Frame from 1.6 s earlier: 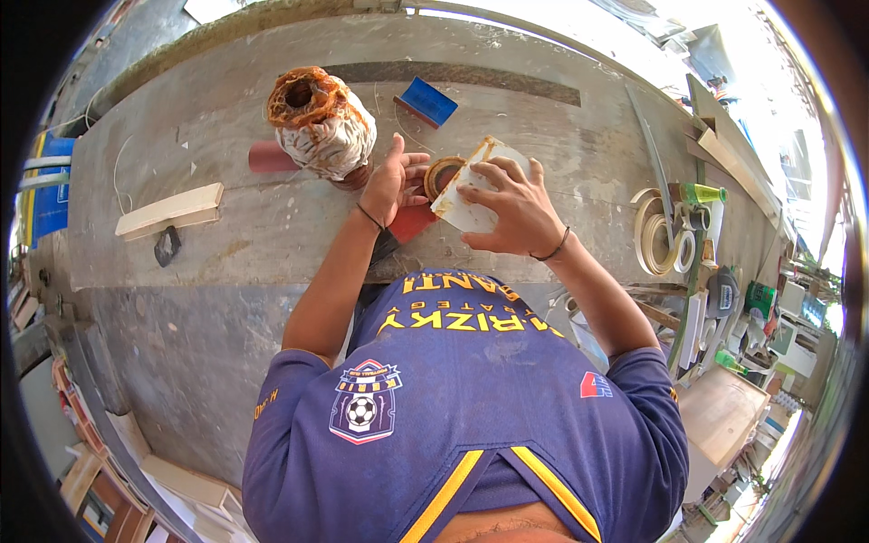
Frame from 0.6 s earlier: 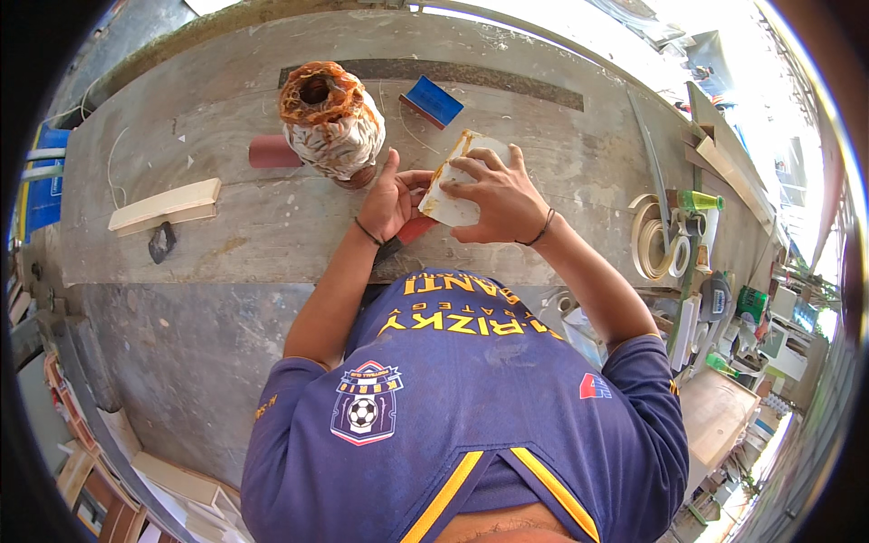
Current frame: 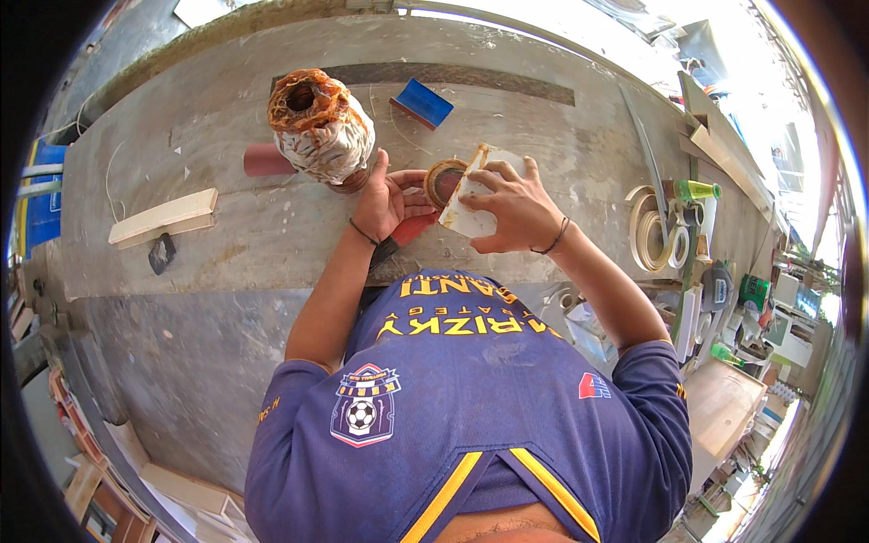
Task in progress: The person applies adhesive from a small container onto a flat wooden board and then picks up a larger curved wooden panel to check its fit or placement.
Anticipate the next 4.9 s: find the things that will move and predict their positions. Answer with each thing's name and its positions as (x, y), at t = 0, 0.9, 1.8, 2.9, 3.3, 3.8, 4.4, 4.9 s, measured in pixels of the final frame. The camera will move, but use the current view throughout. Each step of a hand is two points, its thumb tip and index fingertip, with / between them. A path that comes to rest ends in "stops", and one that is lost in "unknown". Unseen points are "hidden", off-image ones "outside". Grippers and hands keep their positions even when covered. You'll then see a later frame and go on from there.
white glue spreader card: (478, 193) (516, 210) (295, 117) hidden hidden hidden hidden hidden
left hand: (379, 152)/(431, 176) (352, 179)/(393, 186) (394, 362)/(406, 361) (442, 439)/(403, 424) (465, 482)/(462, 452) (450, 482)/(444, 457) (473, 441)/(476, 428) (484, 403)/(487, 396)
right hand: (483, 243)/(468, 203) (510, 244)/(514, 202) (316, 137)/(269, 92) (454, 419)/(456, 406) (444, 453)/(441, 442) (364, 392)/(360, 383) (330, 413)/(324, 402) (411, 502)/(406, 498)

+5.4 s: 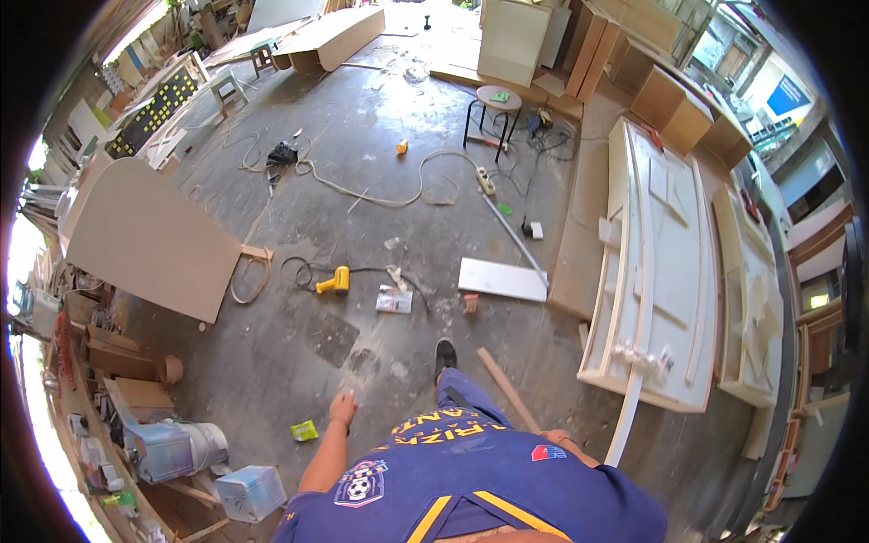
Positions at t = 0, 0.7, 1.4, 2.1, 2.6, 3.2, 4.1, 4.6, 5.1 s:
white power strip with black cord: hidden hidden hidden (401, 12) (401, 12) hidden hidden hidden (427, 36)
left hand: (351, 391)/(353, 400) (312, 267)/(313, 278) (311, 194)/(306, 202) (322, 71)/(321, 77) (350, 58)/(347, 67) (369, 45)/(362, 50) (370, 46)/(363, 50) (368, 47)/(361, 50) (369, 51)/(362, 57)
right hand: (535, 433)/(537, 435) (433, 202)/(437, 210) (409, 124)/(412, 129) (415, 100)/(417, 105) (406, 47)/(407, 51) (410, 67)/(415, 73) (402, 82)/(410, 79) (409, 74)/(410, 76) (406, 66)/(408, 71)

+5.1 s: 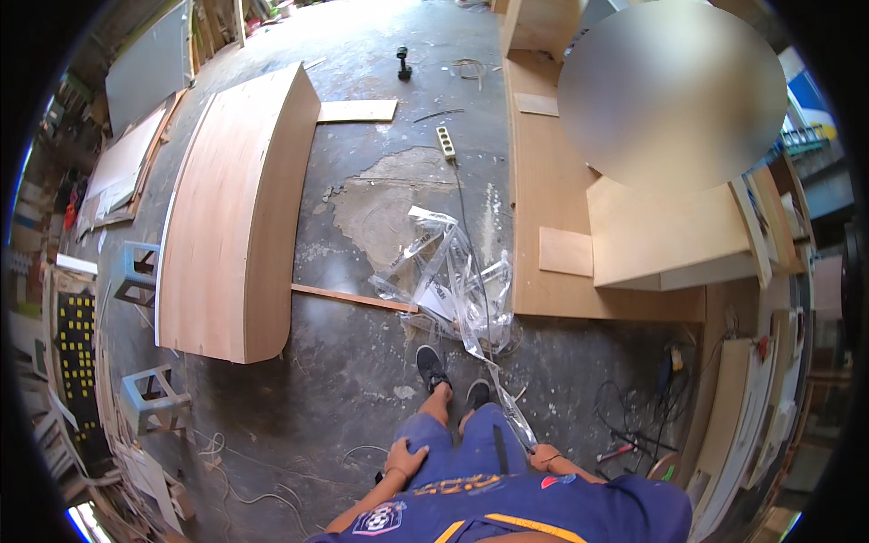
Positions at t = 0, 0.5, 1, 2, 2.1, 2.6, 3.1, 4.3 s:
tangled clear plastic film strips: (455, 278) (472, 343) (444, 399) (419, 381) stops
white power strip with black cord: (445, 143) (491, 240) (521, 375) (519, 383) stops
left hand: (426, 448)/(406, 440) (428, 460)/(414, 457) (419, 502)/(405, 496) outside outside (235, 510)/(244, 510) (216, 481)/(220, 484) (135, 341)/(136, 345)
right hand: (527, 456)/(530, 456) (535, 513)/(535, 509) (547, 517)/(544, 513) (382, 496)/(383, 487) (372, 496)/(375, 487) (314, 449)/(318, 441) (191, 386)/(194, 385) (164, 307)/(170, 308)

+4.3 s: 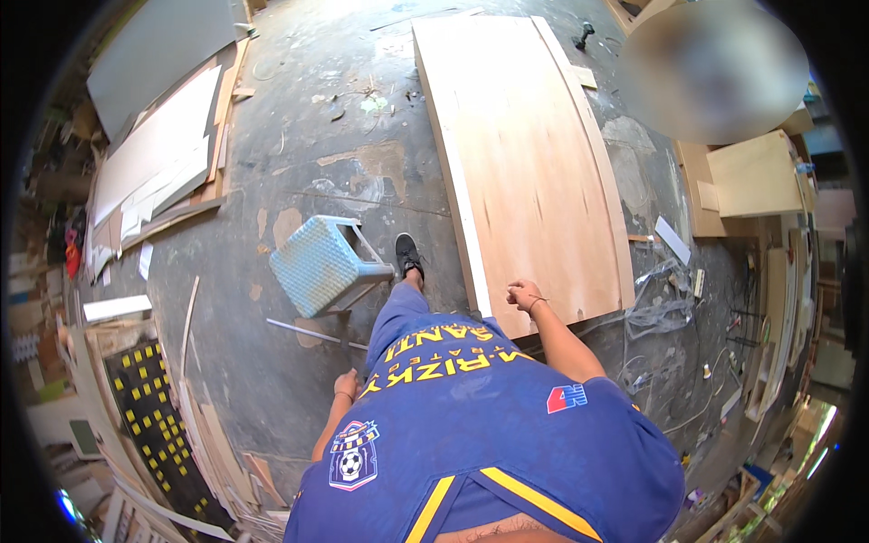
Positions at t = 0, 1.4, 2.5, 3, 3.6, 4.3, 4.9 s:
large wooden cabinet panel: (527, 163) (527, 163) (527, 163) (527, 163) (490, 125) (496, 133) (534, 117)
left hand: (358, 370)/(357, 376) (332, 239)/(329, 248) (358, 196)/(346, 195) (359, 193)/(347, 195) (408, 164)/(414, 174) (371, 166)/(384, 176) (444, 117)/(459, 126)
right hand: (508, 289)/(507, 288) (500, 279)/(497, 280) (453, 168)/(469, 165) (450, 171)/(466, 166) (440, 170)/(455, 165) (435, 174)/(450, 169) (498, 130)/(518, 132)

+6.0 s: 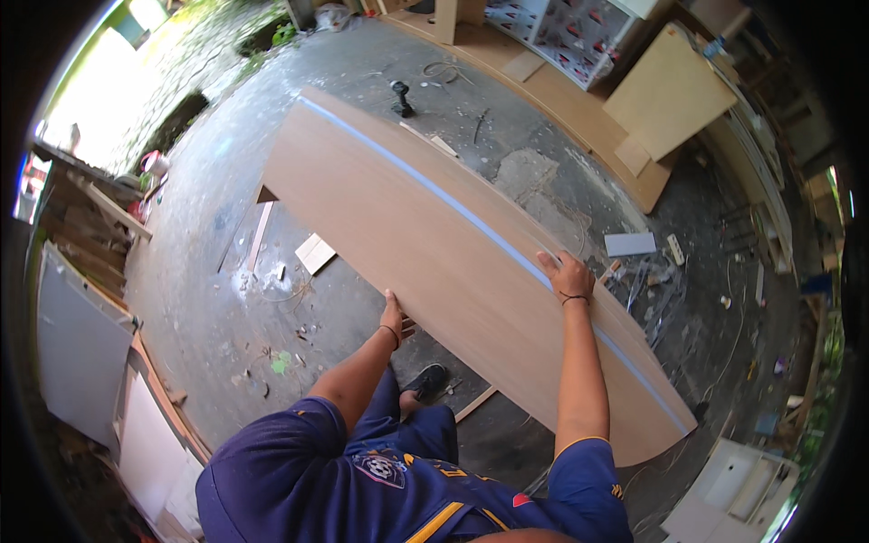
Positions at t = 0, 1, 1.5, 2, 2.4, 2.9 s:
large wooden cabinet panel: (462, 265) (458, 240) (455, 239) (449, 237) (450, 234) (453, 230)
left hand: (387, 289)/(407, 301) (358, 274)/(386, 297) (369, 261)/(397, 286) (375, 263)/(403, 285) (384, 257)/(411, 278) (379, 261)/(406, 283)
right hand: (540, 255)/(558, 260) (557, 264)/(567, 272) (607, 281)/(612, 298) (615, 283)/(618, 294) (622, 280)/(623, 289) (621, 284)/(621, 296)

